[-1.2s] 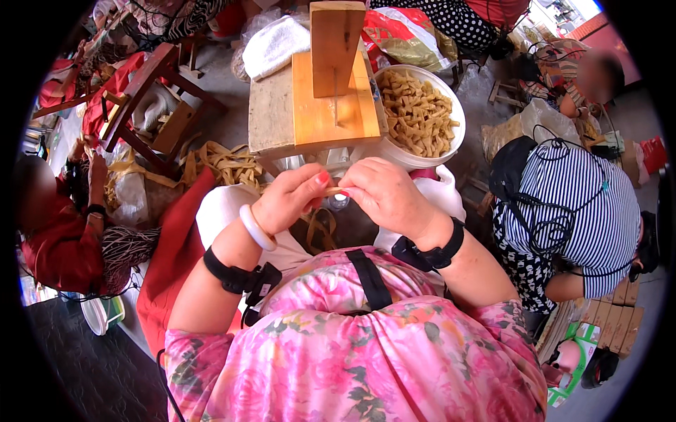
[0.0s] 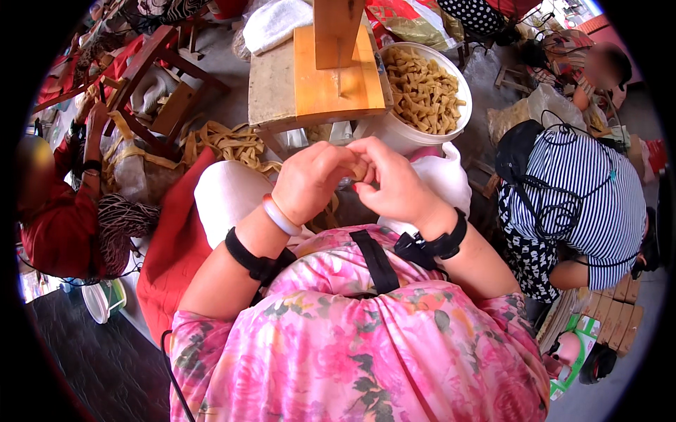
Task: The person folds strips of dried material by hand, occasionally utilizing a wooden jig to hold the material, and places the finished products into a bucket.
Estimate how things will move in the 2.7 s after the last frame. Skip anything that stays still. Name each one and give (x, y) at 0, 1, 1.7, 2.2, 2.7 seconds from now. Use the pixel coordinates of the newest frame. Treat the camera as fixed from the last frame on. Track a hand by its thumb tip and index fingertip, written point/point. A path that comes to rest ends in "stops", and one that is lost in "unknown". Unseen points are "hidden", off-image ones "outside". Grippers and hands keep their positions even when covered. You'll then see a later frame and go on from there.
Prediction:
long tan strip of dried material: (356, 171) (342, 183) (336, 104) (338, 128) (317, 155)
small knotted tan piece: hidden hidden (377, 99) (352, 81) (353, 86)
left hand: (345, 173)/(349, 160) (330, 151)/(335, 146) (321, 93)/(320, 105) (325, 117)/(324, 130) (306, 161)/(321, 148)
right hand: (360, 178)/(353, 156) (341, 191)/(346, 176) (371, 101)/(371, 94) (377, 130)/(371, 103) (349, 211)/(340, 197)

